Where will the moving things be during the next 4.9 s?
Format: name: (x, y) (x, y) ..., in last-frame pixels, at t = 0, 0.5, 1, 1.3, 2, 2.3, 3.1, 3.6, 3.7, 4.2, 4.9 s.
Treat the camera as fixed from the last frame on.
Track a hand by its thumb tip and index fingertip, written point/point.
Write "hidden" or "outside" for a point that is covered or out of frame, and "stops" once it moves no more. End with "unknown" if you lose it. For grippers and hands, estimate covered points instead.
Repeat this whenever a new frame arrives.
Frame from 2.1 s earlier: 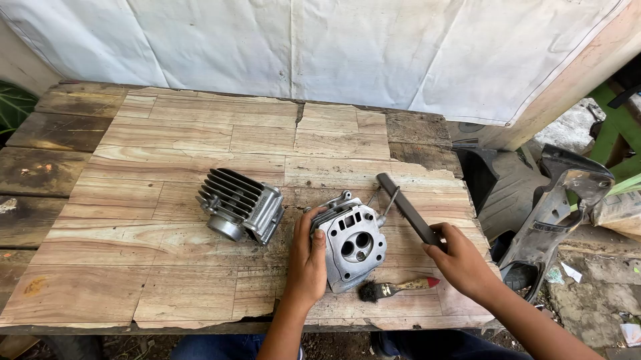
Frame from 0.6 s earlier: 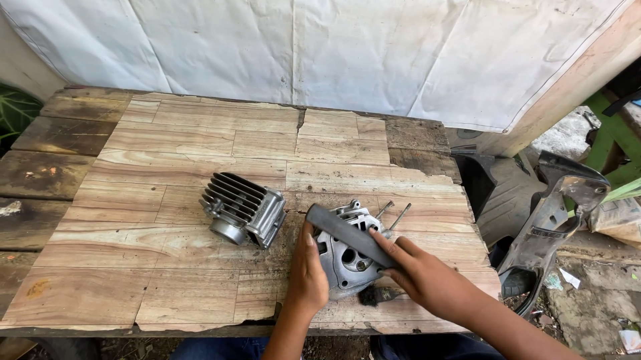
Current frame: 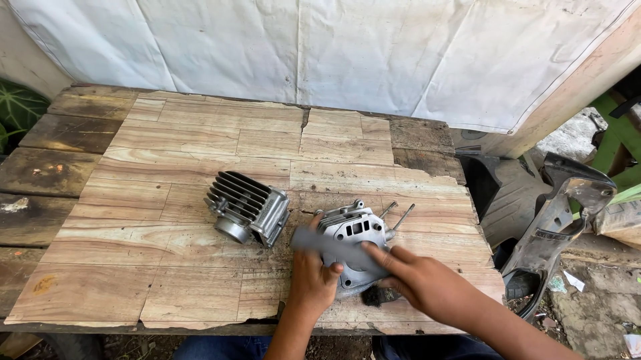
dark gray wire brush: (343, 252) (361, 221) (382, 241) (398, 250) (365, 301) (360, 298) (351, 271) (357, 286) (369, 269) (367, 297) (376, 290)
left hand: (335, 269)/(342, 255) (366, 258)/(324, 216) (324, 253)/(318, 211) (317, 241)/(326, 211) (320, 233)/(333, 213) (319, 234)/(332, 210) (322, 233)/(328, 212) (324, 238)/(327, 211) stops
right hand: (383, 280)/(365, 241) (393, 260)/(383, 215) (413, 264)/(395, 226) (419, 272)/(403, 237) (403, 296)/(373, 279) (398, 288)/(371, 279) (389, 263)/(366, 248) (394, 273)/(371, 260) (407, 271)/(382, 250) (404, 296)/(379, 277) (411, 283)/(389, 266)

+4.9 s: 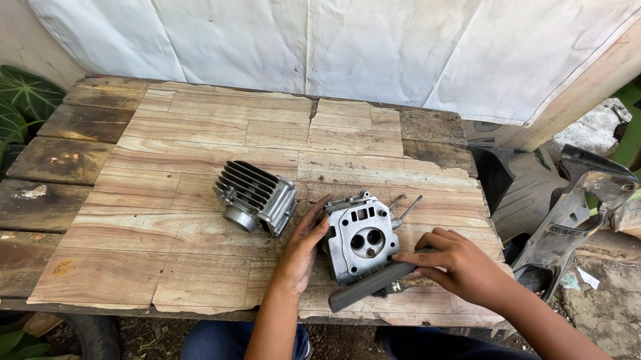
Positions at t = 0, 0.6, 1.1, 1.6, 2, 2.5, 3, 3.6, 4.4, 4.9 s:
silver engine cylinder head with studs: (362, 239) (365, 241) (367, 231) (385, 247) (386, 250) (384, 247) (384, 244) (385, 241) (381, 238) (380, 236)
dark gray wire brush: (382, 279) (437, 222) (453, 204) (445, 213) (421, 267) (396, 284) (423, 256) (427, 248) (406, 274) (399, 272)
left hand: (331, 224)/(330, 197) (370, 253)/(323, 195) (362, 251)/(364, 205) (395, 277)/(374, 223) (378, 289)/(363, 221) (358, 279)/(366, 210) (360, 277)/(370, 219) (360, 275)/(376, 217) (359, 271)/(370, 217) (378, 280)/(372, 216)
right hand: (417, 273)/(395, 255) (469, 247)/(460, 213) (473, 237)/(468, 204) (465, 244)/(458, 209) (443, 277)/(431, 249) (435, 286)/(426, 264) (459, 264)/(457, 239) (464, 253)/(462, 229) (426, 270)/(428, 249) (421, 263)/(428, 250)

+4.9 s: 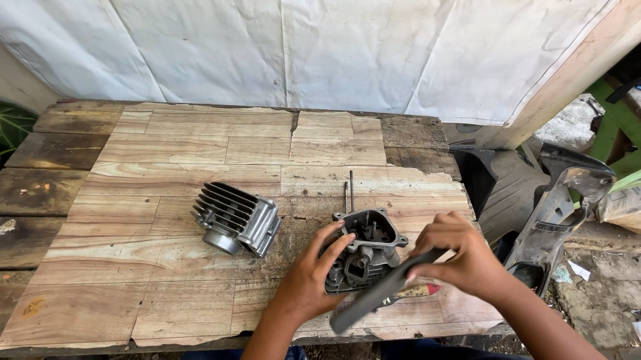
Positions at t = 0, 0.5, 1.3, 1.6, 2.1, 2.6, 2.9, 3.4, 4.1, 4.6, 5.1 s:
dark gray wire brush: (385, 288) (387, 283) (389, 289) (389, 288) (385, 285) (401, 266) (390, 283) (396, 273) (411, 247) (388, 210) (376, 247)
left hand: (365, 298)/(353, 231) (356, 294)/(353, 231) (344, 291)/(352, 231) (351, 292)/(351, 233) (365, 299)/(354, 232) (364, 292)/(353, 230) (360, 295)/(353, 229) (363, 298)/(350, 231) (345, 293)/(349, 232) (350, 290)/(350, 239) (357, 298)/(341, 238)
right hand: (406, 277)/(413, 263) (408, 276)/(416, 258) (407, 275)/(415, 261) (408, 281)/(413, 258) (404, 272)/(410, 254) (418, 260)/(430, 243) (406, 270)/(412, 253) (419, 258)/(427, 245) (434, 242)/(445, 229) (412, 246)/(399, 227) (405, 312)/(401, 261)

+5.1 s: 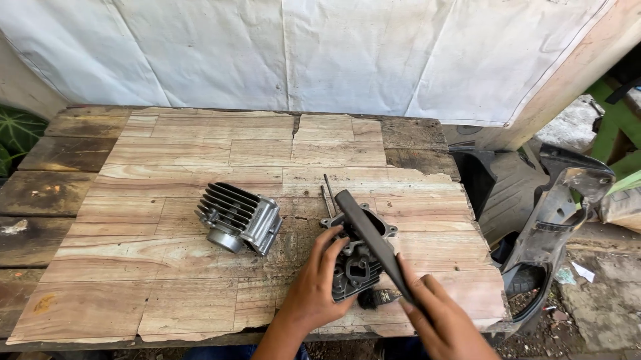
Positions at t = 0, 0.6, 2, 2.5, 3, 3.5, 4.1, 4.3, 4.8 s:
dark gray wire brush: (376, 244) (376, 254) (373, 264) (375, 275) (374, 263) (383, 278) (385, 271) (389, 278) (378, 278)
left hand: (358, 294)/(343, 235) (359, 291)/(350, 230) (357, 283)/(348, 230) (350, 286)/(348, 233) (353, 280)/(348, 229) (350, 279)/(346, 227) (353, 282)/(346, 231) (352, 283)/(347, 230) (354, 276)/(349, 233)
right hand: (404, 306)/(400, 258) (374, 314)/(388, 267) (372, 318)/(372, 274) (380, 289)/(373, 301) (372, 321)/(375, 271) (372, 318)/(386, 288) (368, 326)/(395, 281) (382, 302)/(380, 288) (363, 301)/(350, 290)

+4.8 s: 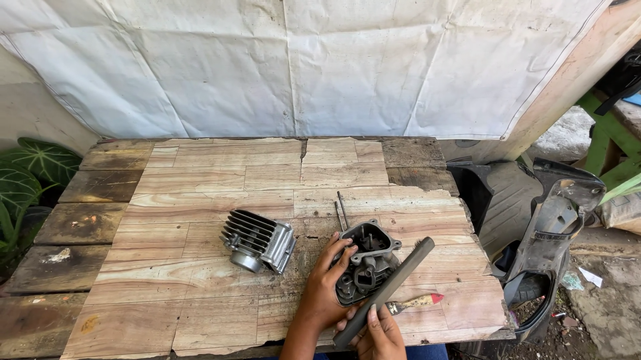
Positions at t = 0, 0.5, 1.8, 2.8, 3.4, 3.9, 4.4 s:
dark gray wire brush: (387, 291) (381, 297) (391, 301) (405, 298) (398, 302) (398, 282) (386, 295)
left hand: (364, 290)/(358, 251) (380, 300)/(361, 252) (370, 299)/(358, 249) (364, 296)/(358, 251) stops
right hand: (373, 313)/(361, 303) (368, 321)/(354, 310) (378, 319)/(361, 307) (396, 316)/(379, 314) (388, 327)/(374, 326) (397, 309)/(376, 316) (382, 324)/(360, 327)

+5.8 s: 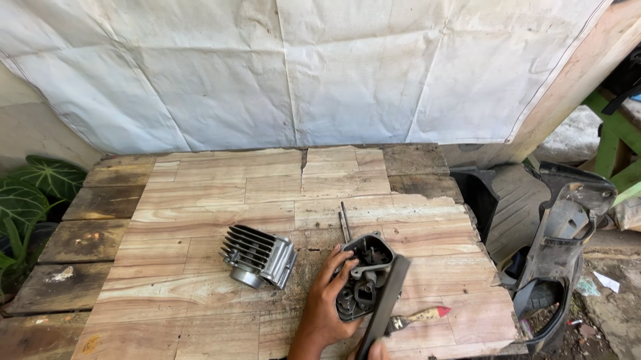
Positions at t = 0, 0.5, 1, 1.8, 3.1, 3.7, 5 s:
silver engine cylinder head with studs: (366, 277) (366, 277) (372, 278) (395, 274) (366, 290) (365, 284) (363, 283)
dark gray wire brush: hidden hidden (410, 307) (478, 293) (407, 264) (394, 267) (395, 273)
left hand: (368, 312)/(360, 265) (367, 313)/(358, 264) (379, 316)/(357, 258) (434, 315)/(396, 258) (377, 282)/(355, 255) (385, 289)/(369, 260) (389, 286)/(367, 261)

